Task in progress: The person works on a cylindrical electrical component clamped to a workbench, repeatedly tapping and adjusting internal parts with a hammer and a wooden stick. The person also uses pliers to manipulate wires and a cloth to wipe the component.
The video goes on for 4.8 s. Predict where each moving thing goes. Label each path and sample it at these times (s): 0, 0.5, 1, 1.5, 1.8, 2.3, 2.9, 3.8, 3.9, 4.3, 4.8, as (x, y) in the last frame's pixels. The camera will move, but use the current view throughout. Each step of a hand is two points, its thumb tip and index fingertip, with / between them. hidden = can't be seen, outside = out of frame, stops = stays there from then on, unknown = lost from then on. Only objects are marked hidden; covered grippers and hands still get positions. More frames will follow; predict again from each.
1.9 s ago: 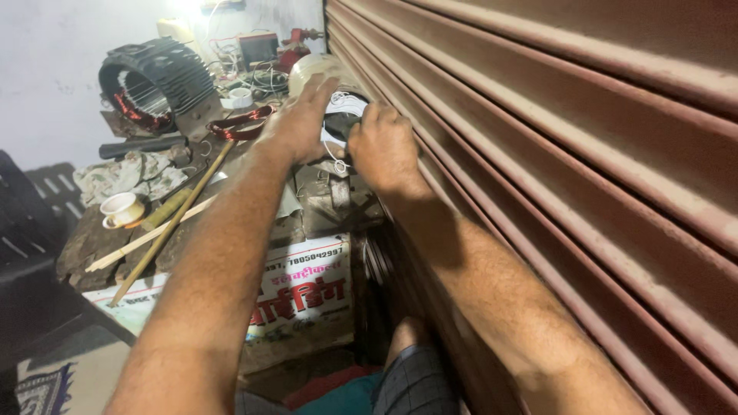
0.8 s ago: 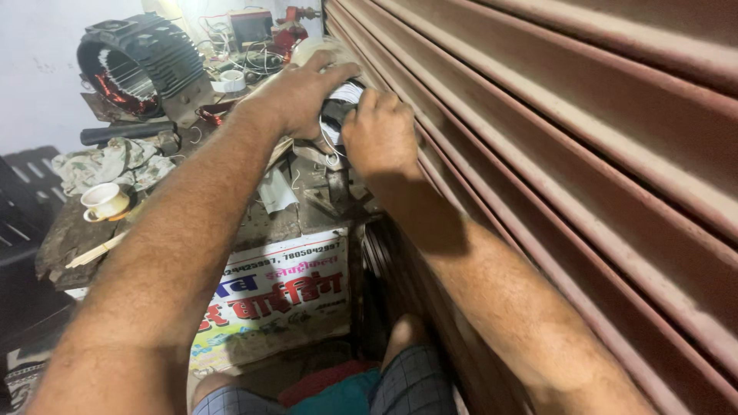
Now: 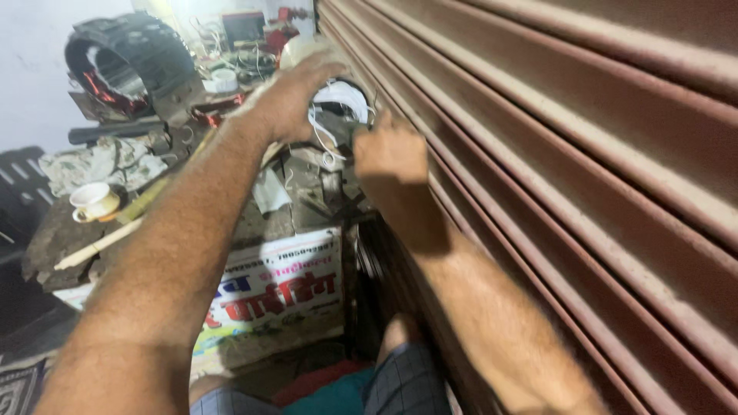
dark combination pliers: (344, 130) (358, 142) (360, 136) (372, 150) (420, 190) (375, 285) (310, 259) (318, 236) (311, 224) (280, 210) (284, 209)
white insulation sheet: hidden hidden hidden (339, 144) (337, 145) (330, 204) (285, 202) (277, 189) (276, 189) stops
left hand: (313, 136)/(347, 65) (322, 149)/(350, 60) (332, 105)/(338, 57) (326, 104)/(337, 65) (323, 100)/(336, 61) (326, 99)/(340, 58) (273, 123)/(271, 95) (284, 197)/(271, 189) (278, 197)/(271, 195) (251, 198)/(254, 179) (255, 183)/(246, 164)
right hand: (365, 144)/(374, 153) (383, 154)/(385, 160) (391, 156)/(379, 145) (398, 166)/(390, 165) (435, 232)/(434, 206) (373, 296)/(367, 300) (298, 262)/(298, 271) (303, 250)/(309, 249) (301, 241)/(309, 232) (276, 228)/(283, 217) (374, 132)/(397, 111)

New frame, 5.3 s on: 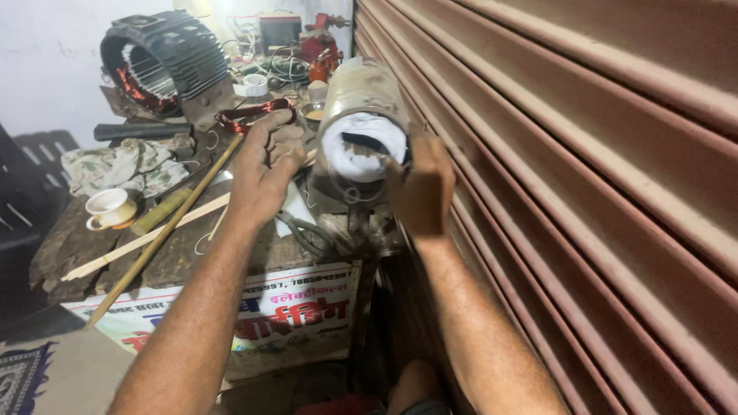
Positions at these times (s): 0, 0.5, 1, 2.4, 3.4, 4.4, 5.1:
thin wooden stick: (219, 222) (219, 222) (219, 222) (219, 222) (223, 196) (478, 167) (472, 279)
left hand: (299, 153)/(289, 113) (333, 139)/(323, 88) (335, 135)/(320, 96) (385, 141)/(352, 87) (227, 237)/(207, 227) (304, 247)/(305, 237) (370, 189)/(326, 147)
right hand: (393, 159)/(412, 125) (374, 165)/(398, 122) (376, 164)/(401, 125) (411, 143)/(432, 121) (409, 151)/(428, 128) (419, 177)/(430, 155) (476, 233)/(471, 225)

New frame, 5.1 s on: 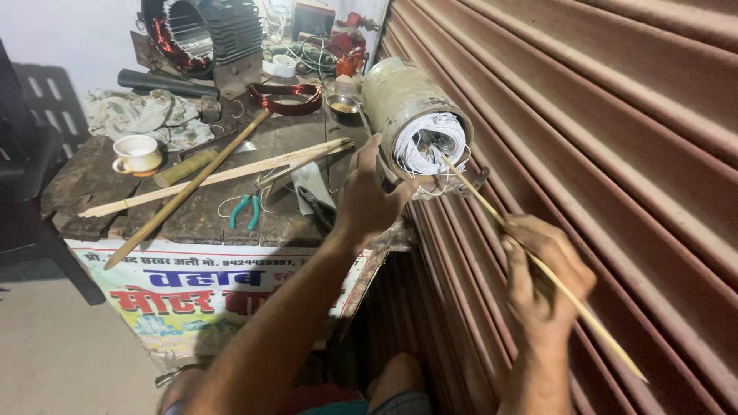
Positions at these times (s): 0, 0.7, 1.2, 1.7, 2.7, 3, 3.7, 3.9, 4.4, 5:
thin wooden stick: (540, 265) (485, 221) (473, 236) (486, 234) (488, 241) (527, 259) (478, 292) (464, 295) (388, 290) (311, 310)
left hand: (411, 184)/(376, 138) (395, 164)/(379, 136) (442, 190)/(443, 142) (442, 222)/(447, 150) (454, 205)/(449, 158) (443, 195)/(431, 155) (366, 231)/(379, 215) (352, 240)/(359, 230) (292, 321)/(296, 317) (326, 271)/(331, 272)
right hand: (517, 236)/(515, 228) (486, 213)/(478, 205) (474, 225)/(462, 204) (482, 224)/(472, 208) (484, 225)/(484, 219) (598, 309)/(579, 295) (540, 324)/(531, 311) (510, 313)/(504, 305) (382, 292)/(379, 282) (329, 320)/(321, 313)

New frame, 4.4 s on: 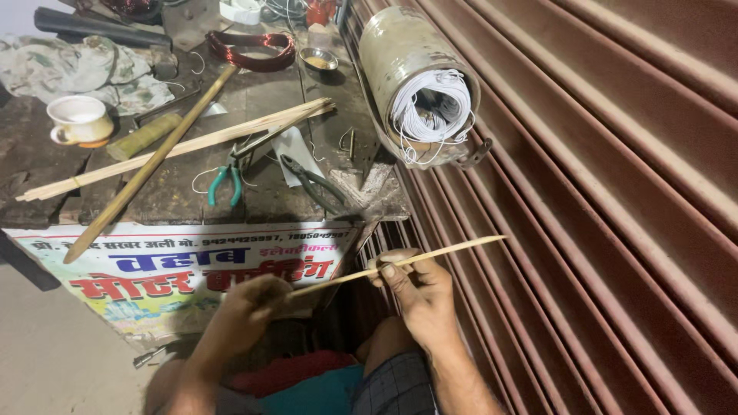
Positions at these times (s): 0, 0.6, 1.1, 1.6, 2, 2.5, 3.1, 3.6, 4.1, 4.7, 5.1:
dark combination pliers: (314, 184) (314, 184) (303, 178) (350, 234) (357, 245) (354, 252) (353, 250) (337, 235) (308, 198) (313, 190) (313, 190)
thin wooden stick: (392, 265) (311, 291) (265, 267) (259, 274) (244, 259) (228, 275) (229, 282) (227, 284) (306, 310) (519, 233) (495, 199)
left hand: (287, 300)/(290, 294) (323, 248)/(328, 248) (312, 227)/(312, 228) (313, 225)/(316, 222) (316, 228)/(313, 219) (322, 238)/(324, 226) (328, 244)/(328, 234) (319, 237)/(318, 229) (286, 196)/(286, 192) (423, 183)/(412, 181) (390, 151)/(380, 142)
right hand: (386, 268)/(382, 257) (327, 297)/(318, 289) (316, 215)/(329, 195) (356, 246)/(342, 247) (359, 265)/(344, 257) (345, 283)/(336, 256) (347, 270)/(348, 258) (332, 253)/(336, 250) (315, 232)/(318, 200) (494, 220)/(491, 202) (486, 188)/(476, 172)

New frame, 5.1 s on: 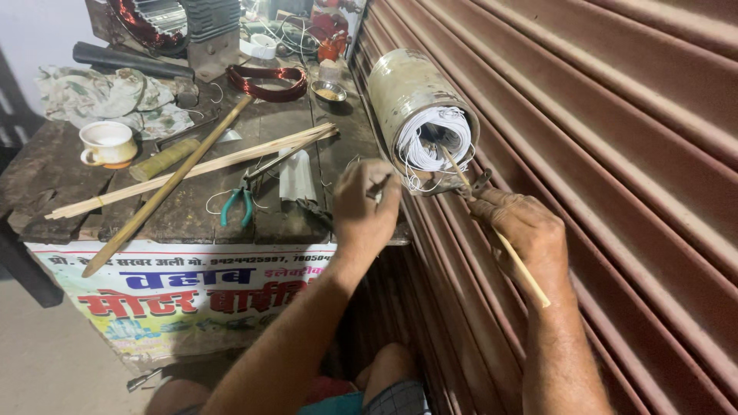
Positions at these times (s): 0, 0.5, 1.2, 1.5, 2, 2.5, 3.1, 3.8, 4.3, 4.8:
dark combination pliers: (321, 214) (321, 214) (321, 214) (321, 214) (321, 214) (321, 214) (331, 223) (330, 253) (398, 284) (548, 352)
thin wooden stick: (494, 227) (481, 215) (478, 211) (486, 212) (490, 219) (478, 224) stops
left hand: (395, 180)/(386, 172) (405, 165)/(385, 120) (403, 164)/(385, 122) (403, 162)/(386, 120) (403, 161)/(386, 122) (396, 161)/(383, 121) (462, 284)/(465, 238) (478, 290)/(486, 260) (486, 264)/(504, 238) (468, 236)/(485, 219)
right hand: (485, 217)/(476, 202) (486, 213)/(468, 199) (482, 210)/(470, 200) (485, 206)/(472, 196) (497, 206)/(482, 197) (477, 207)/(467, 194) (350, 223)/(356, 224) (350, 244)/(341, 255) (376, 308)/(376, 298) (491, 337)/(574, 320)

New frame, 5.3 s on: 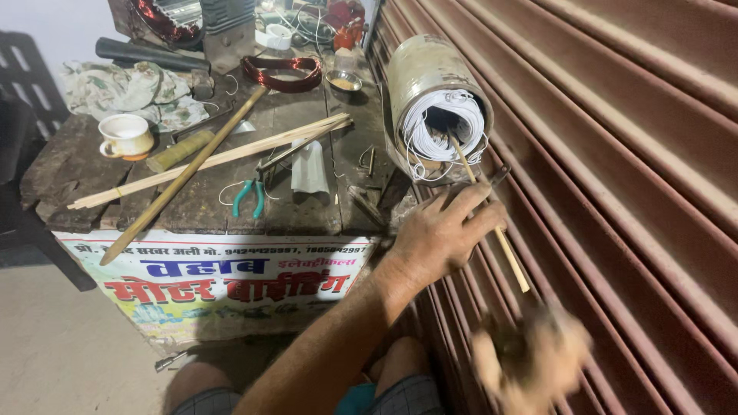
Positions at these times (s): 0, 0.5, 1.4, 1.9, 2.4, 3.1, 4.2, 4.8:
dark combination pliers: (533, 340) (535, 351) (512, 282) (574, 314) (571, 275) (602, 307) (551, 242) (527, 241)
thin wooden stick: (490, 213) (486, 210) (488, 203) (492, 194) (489, 193) (485, 189) (480, 183) (479, 179)
left hand: (485, 225)/(497, 213) (487, 219)/(499, 213) (489, 204)/(500, 199) (489, 203)/(506, 193) (479, 204)/(502, 194) (482, 190)/(497, 185) (482, 187)/(490, 181) (483, 184)/(494, 175)
right hand: (477, 328)/(535, 319) (484, 320)/(519, 301) (482, 291)/(530, 282) (497, 297)/(562, 296) (501, 290)/(559, 278) (504, 285)/(554, 293) (482, 264)/(538, 246) (473, 264)/(515, 249)

